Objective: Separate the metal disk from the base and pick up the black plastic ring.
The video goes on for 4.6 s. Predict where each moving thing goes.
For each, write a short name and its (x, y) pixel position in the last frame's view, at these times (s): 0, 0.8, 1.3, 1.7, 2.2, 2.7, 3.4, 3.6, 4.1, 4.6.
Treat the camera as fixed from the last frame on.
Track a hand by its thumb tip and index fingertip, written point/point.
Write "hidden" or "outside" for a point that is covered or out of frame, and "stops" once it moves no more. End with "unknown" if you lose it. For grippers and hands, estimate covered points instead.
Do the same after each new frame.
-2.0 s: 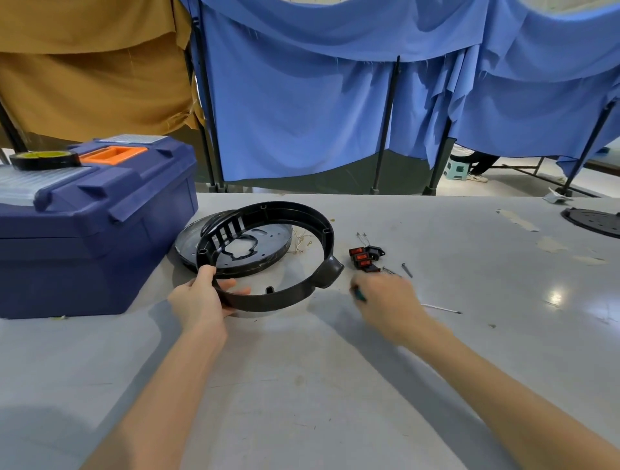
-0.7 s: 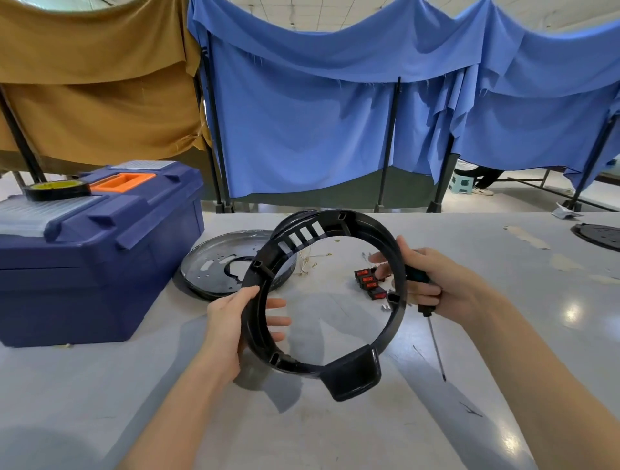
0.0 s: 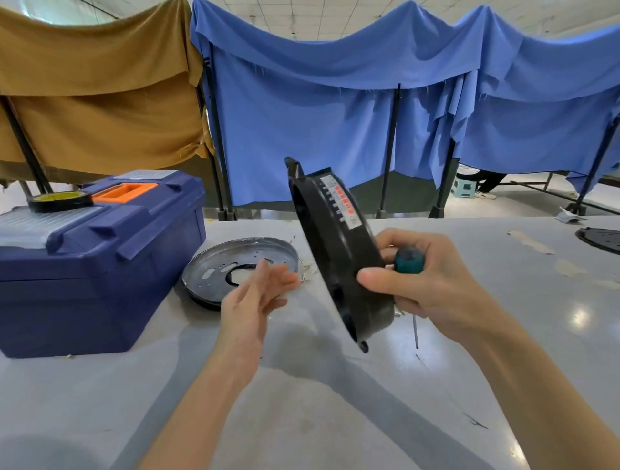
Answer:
black plastic ring: (339, 254) (334, 254) (310, 255) (314, 267) (319, 276) (319, 275) (323, 271) (320, 254) (310, 237) (344, 261)
teal-handled screwdriver: (412, 286) (384, 318) (443, 265) (394, 272) (356, 303) (352, 282) (354, 278) (365, 268) (366, 287) (379, 327)
small silver screw: hidden (280, 263) (262, 261) (265, 271) (272, 278) (275, 277) (284, 275) (289, 265) hidden hidden
left hand: (265, 262)/(286, 268) (265, 257)/(294, 266) (247, 252)/(266, 262) (249, 262)/(275, 272) (257, 269)/(280, 282) (261, 269)/(285, 282) (267, 265)/(287, 280) (271, 253)/(288, 272) (294, 248)/(306, 258) (335, 276)/(336, 292)
right hand: (362, 275)/(361, 266) (317, 345)/(319, 307) (471, 217)/(447, 222) (409, 229)/(400, 266) (357, 306)/(357, 296) (356, 286)/(358, 282) (359, 282)/(357, 276) (371, 274)/(369, 266) (370, 298)/(363, 291) (345, 305)/(338, 317)

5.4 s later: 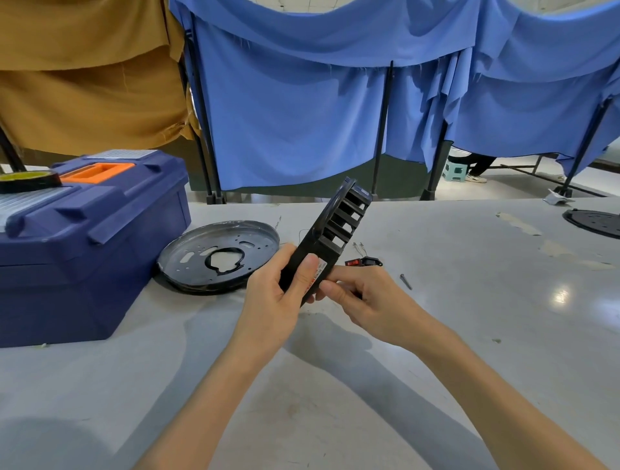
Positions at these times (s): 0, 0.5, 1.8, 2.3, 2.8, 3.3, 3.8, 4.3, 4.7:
black plastic ring: (325, 241) (326, 242) (305, 237) (296, 238) (301, 239) (336, 258) (352, 263) (340, 344) (322, 348)
teal-handled screwdriver: hidden hidden (373, 289) (433, 307) (450, 292) (434, 268) (446, 278) (429, 295) (415, 293)
small silver screw: hidden hidden (330, 271) (385, 297) stops
left hand: (315, 254)/(316, 274) (315, 254)/(315, 273) (293, 245)/(297, 265) (284, 250)/(294, 270) (288, 255)/(294, 277) (338, 288)/(330, 299) (380, 315)/(354, 315) (289, 284)/(272, 254) (264, 302)/(272, 281)
right hand: (320, 280)/(314, 297) (322, 280)/(323, 303) (346, 276)/(357, 300) (395, 289)/(417, 307) (380, 286)/(426, 302) (403, 210)/(390, 240) (408, 263)/(404, 256) (391, 307)/(379, 301) (360, 290)/(369, 287)

